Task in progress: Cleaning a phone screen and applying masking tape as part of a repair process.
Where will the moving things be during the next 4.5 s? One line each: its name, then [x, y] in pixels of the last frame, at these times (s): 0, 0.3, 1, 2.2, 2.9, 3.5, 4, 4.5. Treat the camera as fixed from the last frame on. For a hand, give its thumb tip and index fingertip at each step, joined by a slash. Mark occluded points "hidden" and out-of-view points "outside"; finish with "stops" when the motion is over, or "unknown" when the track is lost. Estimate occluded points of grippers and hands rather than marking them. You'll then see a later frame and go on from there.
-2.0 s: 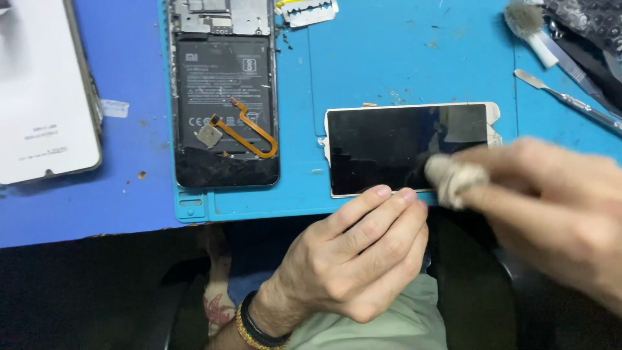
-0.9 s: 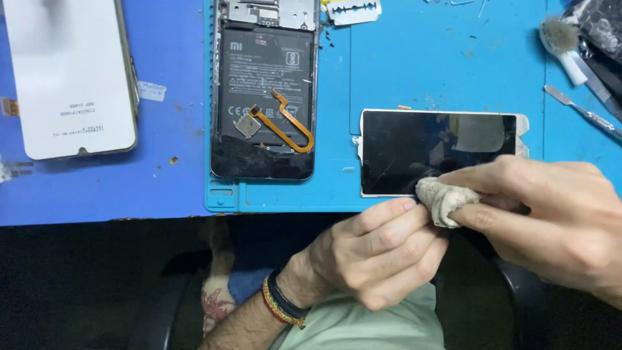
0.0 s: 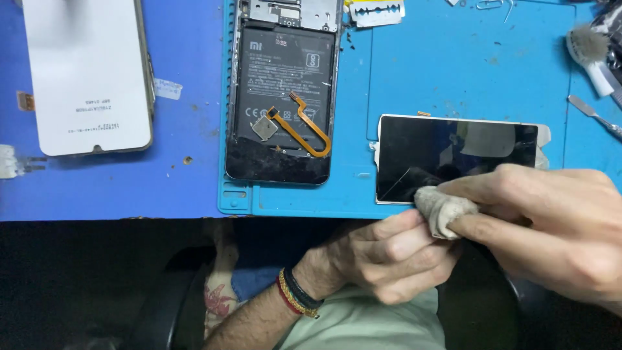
off-white cleaning cloth: [443, 209] [438, 209] [425, 157] hidden [495, 177] [441, 177] [433, 173] [415, 201]
left hand: [447, 256]/[457, 245] [440, 251]/[456, 247] [438, 249]/[452, 244] [417, 248]/[424, 241] [431, 241]/[446, 245] [452, 252]/[471, 248] [444, 247]/[459, 246] [433, 245]/[448, 245]
right hand: [474, 220]/[452, 193] [462, 234]/[440, 197] [447, 167]/[430, 166] unknown

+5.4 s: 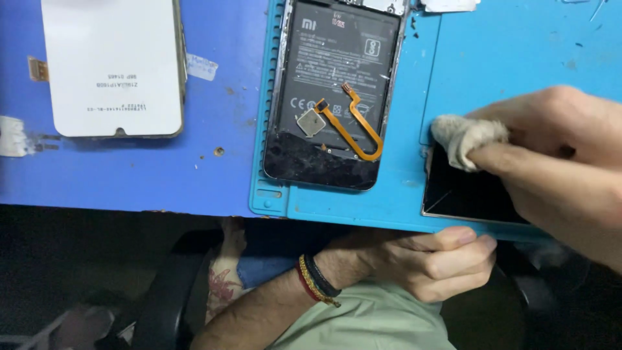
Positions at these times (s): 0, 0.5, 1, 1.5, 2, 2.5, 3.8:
off-white cleaning cloth: [466, 139] [464, 165] [470, 214] [515, 175] [536, 187] [493, 202] [542, 163]
left hand: [473, 261]/[490, 254] [474, 266]/[492, 254] [473, 271]/[486, 257] [492, 262]/[492, 252] [484, 274]/[493, 256] [486, 269]/[492, 256] [490, 258]/[493, 249]
right hand: [493, 162]/[475, 150] [493, 191]/[475, 175] [499, 209]/[473, 182] [544, 183]/[518, 174] [575, 206]/[548, 182] [544, 209]/[518, 187] [578, 159]/[547, 172]

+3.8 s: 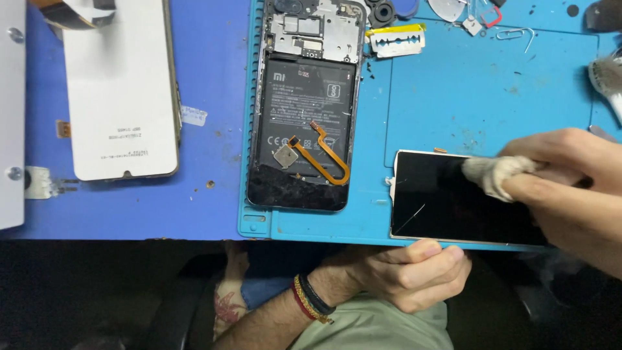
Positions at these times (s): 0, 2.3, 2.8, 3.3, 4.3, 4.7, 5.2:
off-white cleaning cloth: [497, 175] outside stops
right hand: [524, 170]/[500, 183] outside outside unknown

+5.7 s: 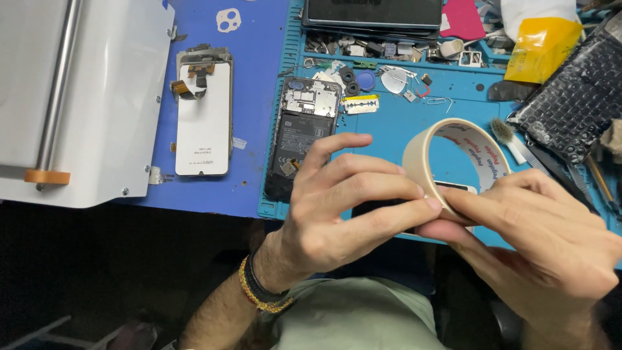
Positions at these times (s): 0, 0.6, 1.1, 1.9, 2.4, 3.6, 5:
roll of masking tape: [457, 170] [474, 197] [480, 222] [557, 238] [550, 210] [535, 204] [534, 205]
strip of masking tape: hidden hidden [421, 192] [414, 215] [418, 196] [411, 193] [408, 193]
left hand: [426, 214]/[436, 202] [409, 189]/[413, 195] [405, 178]/[396, 171] [339, 186]/[317, 178] [348, 178]/[341, 151] [345, 177]/[345, 156] [342, 177]/[344, 159]
right hand: [428, 218]/[438, 197] [433, 246]/[456, 222] [451, 236]/[467, 192] [538, 299]/[494, 247] [529, 225]/[534, 226] [512, 227]/[474, 190] [506, 228]/[473, 190]

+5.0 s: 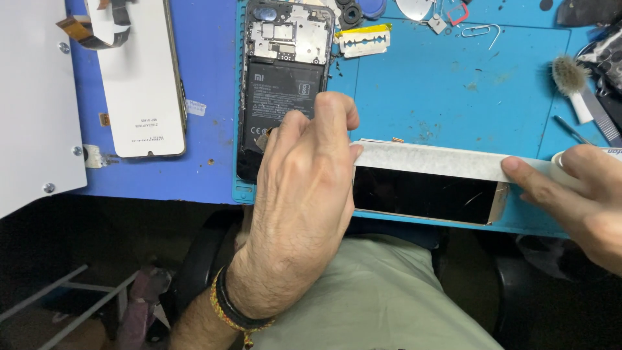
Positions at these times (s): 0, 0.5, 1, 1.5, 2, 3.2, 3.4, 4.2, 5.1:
roll of masking tape: [590, 168] [589, 167] [593, 167] [595, 164] [599, 161] hidden hidden hidden outside
strip of masking tape: [431, 160] [430, 161] [436, 160] [428, 155] [422, 151] [430, 154] [440, 152] [368, 135] [384, 148]
left hand: [346, 149]/[349, 128] [353, 146]/[355, 117] [433, 213]/[424, 156] [412, 235]/[366, 147] [499, 274]/[503, 167] [511, 269]/[529, 160] [518, 268]/[557, 164] [525, 221]/[546, 135] [523, 167]/[530, 167]
right hand: [544, 194]/[511, 148] [542, 192]/[509, 145] [550, 196]/[507, 148] [537, 192]/[507, 145] [542, 186]/[505, 144] [538, 152]/[569, 145] [559, 159]/[562, 157] [543, 170]/[571, 165] [570, 176]/[580, 193]

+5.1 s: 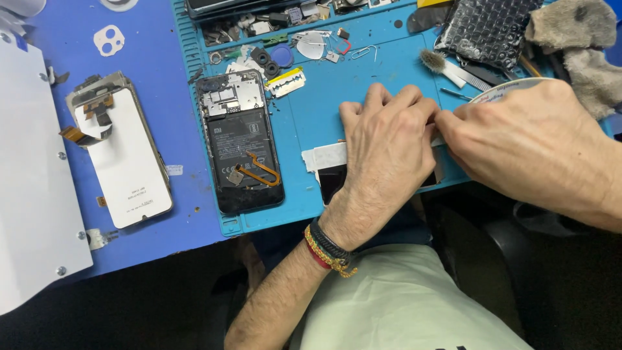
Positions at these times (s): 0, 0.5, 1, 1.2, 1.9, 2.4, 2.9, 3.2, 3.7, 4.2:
roll of masking tape: [515, 99] [516, 103] [493, 111] [481, 110] [512, 113] [540, 178] [473, 185] [457, 178] [445, 199] [500, 168]
strip of masking tape: [332, 156] [331, 155] [330, 154] [333, 154] [335, 153] [336, 153] [377, 146] stops
left hand: [426, 128]/[431, 126] [426, 125]/[430, 129] [420, 126]/[435, 132] [422, 131]/[428, 133] [427, 131]/[437, 134] [437, 121]/[438, 53] [440, 225]/[419, 195] [421, 227]/[400, 196] [395, 196]/[381, 217] [361, 190]/[353, 210]
right hand: [465, 124]/[478, 133] [467, 121]/[487, 140] [456, 123]/[486, 125] [450, 119]/[484, 128] [467, 143]/[470, 148] [497, 190]/[476, 165] [442, 235]/[426, 182] [433, 235]/[400, 185] [420, 219]/[413, 156] [533, 206]/[456, 208]

